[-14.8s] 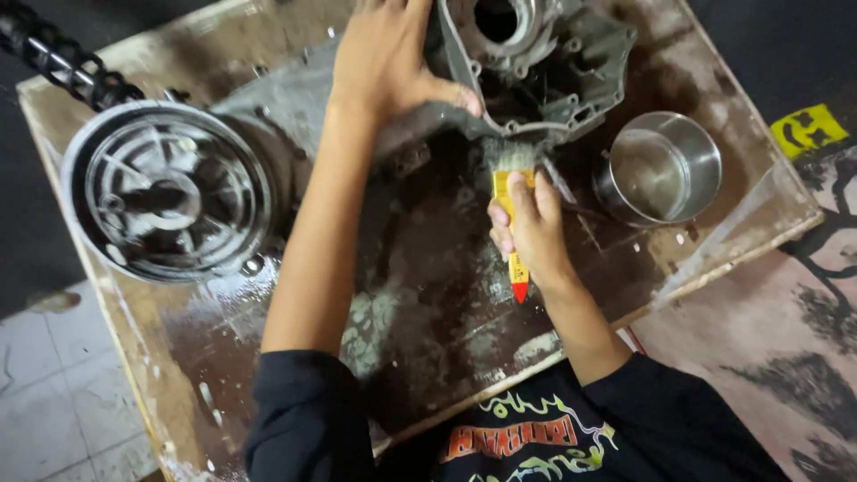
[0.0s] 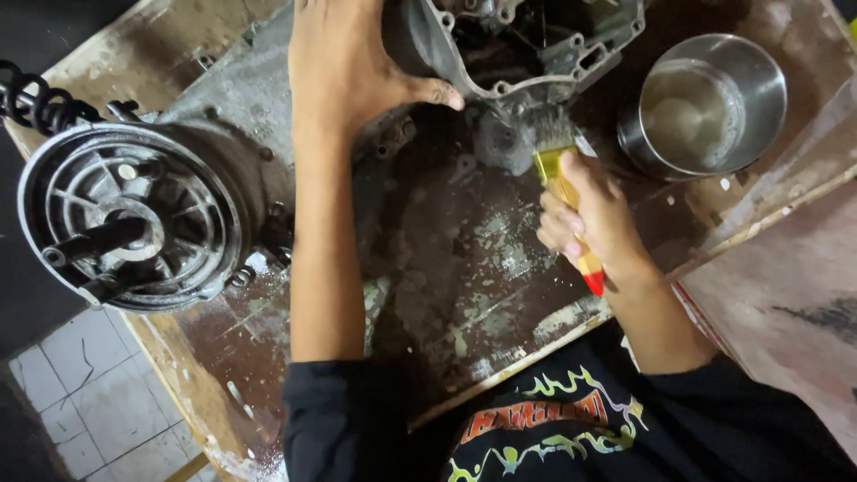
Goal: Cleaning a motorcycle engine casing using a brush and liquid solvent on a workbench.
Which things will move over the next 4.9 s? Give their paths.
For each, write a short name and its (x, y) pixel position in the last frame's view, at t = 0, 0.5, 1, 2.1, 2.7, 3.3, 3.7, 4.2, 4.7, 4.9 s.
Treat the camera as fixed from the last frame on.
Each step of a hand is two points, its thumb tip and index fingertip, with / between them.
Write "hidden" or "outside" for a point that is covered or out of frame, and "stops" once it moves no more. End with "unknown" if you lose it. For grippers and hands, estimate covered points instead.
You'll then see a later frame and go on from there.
yellow paintbrush with red tip: (566, 198) (527, 195) (478, 184) (521, 191) (458, 165) (425, 0) (425, 137) (405, 158) (462, 166) (414, 220)
metal engine casing with hub and shock absorber: hidden hidden (303, 94) (329, 83) (328, 80) (282, 97) (304, 85) (314, 82) (345, 78) (318, 91)
right hand: (572, 152)/(562, 194) (539, 152)/(507, 170) (480, 141)/(468, 158) (528, 143)/(508, 168) (444, 151)/(450, 129) (384, 101)/outside (422, 144)/(406, 133) (387, 126)/(374, 116) (425, 145)/(422, 123) (379, 209)/(370, 190)

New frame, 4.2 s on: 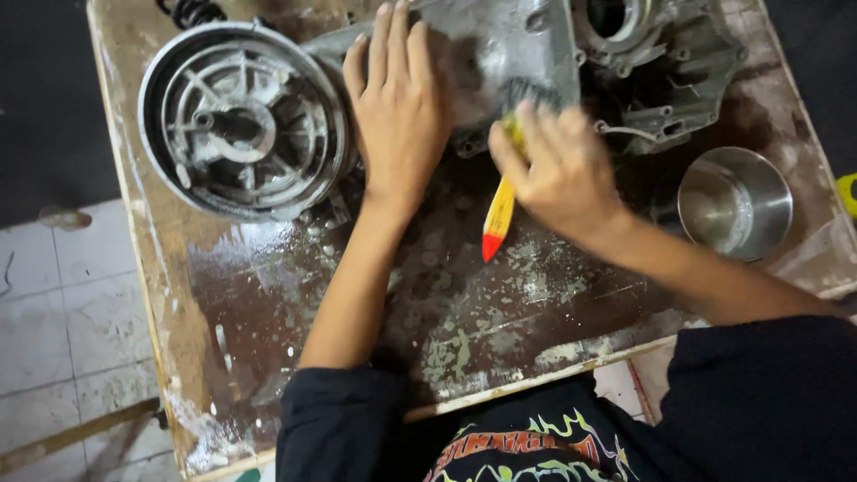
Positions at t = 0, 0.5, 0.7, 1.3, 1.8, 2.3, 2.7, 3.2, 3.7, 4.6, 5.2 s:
yellow paintbrush with red tip: (510, 167) (552, 193) (506, 222) (540, 186) (544, 181) (532, 193) (545, 189) (536, 194) (528, 187) (507, 174) (424, 145)
metal engine casing with hub and shock absorber: (449, 74) (485, 81) (462, 83) (458, 84) (453, 92) (460, 85) (461, 84) (460, 88) (457, 76) (460, 74) (472, 80)
left hand: (433, 61)/(412, 23) (413, 125)/(326, 44) (320, 138)/(177, 5) (273, 115)/(233, 57) (279, 109)/(240, 56) (279, 100)/(245, 53) (273, 105)/(240, 55) (260, 97)/(240, 64) (214, 122)/(220, 76) (232, 121)/(232, 78) (258, 109)/(164, 55)
right hand: (507, 134)/(500, 122) (526, 163)/(533, 144) (477, 202)/(478, 182) (496, 173)/(498, 150) (506, 157)/(514, 136) (502, 179)/(504, 158) (519, 168)/(525, 150) (496, 165)/(502, 147) (495, 179)/(495, 158) (481, 133)/(485, 116) (418, 129)/(409, 111)

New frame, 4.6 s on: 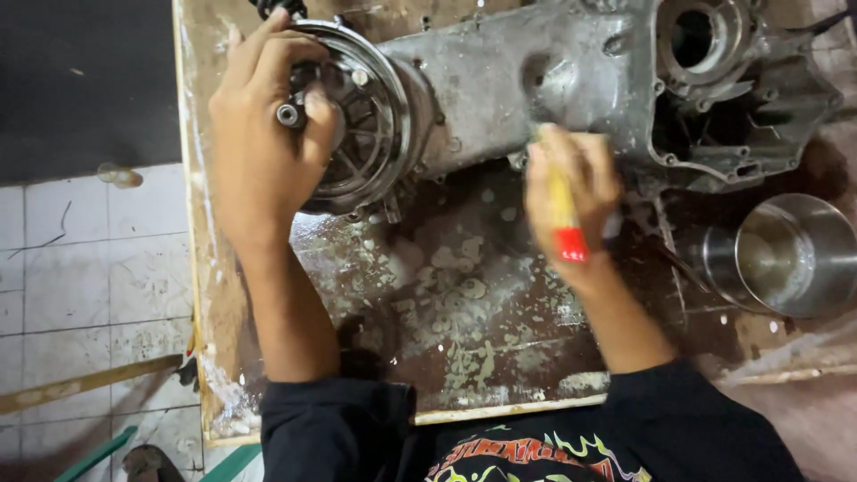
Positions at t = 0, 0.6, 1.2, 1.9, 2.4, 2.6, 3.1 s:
yellow paintbrush with red tip: (558, 187) (478, 147) (465, 139) (468, 6) (813, 210) outside (843, 261)
metal engine casing with hub and shock absorber: (522, 83) (523, 94) (517, 87) (525, 90) (525, 92) (515, 95) (503, 81)
left hand: (307, 97)/(314, 55) (329, 89)/(254, 24) (321, 93)/(233, 29) (324, 91)/(246, 32) (331, 85)/(273, 28) (301, 103)/(273, 58) (317, 66)/(304, 77)
right hand: (537, 143)/(546, 126) (474, 130)/(469, 112) (424, 122)/(425, 95) (430, 3)/(427, 16) (825, 194)/(790, 194) outside (770, 257)/(779, 247)

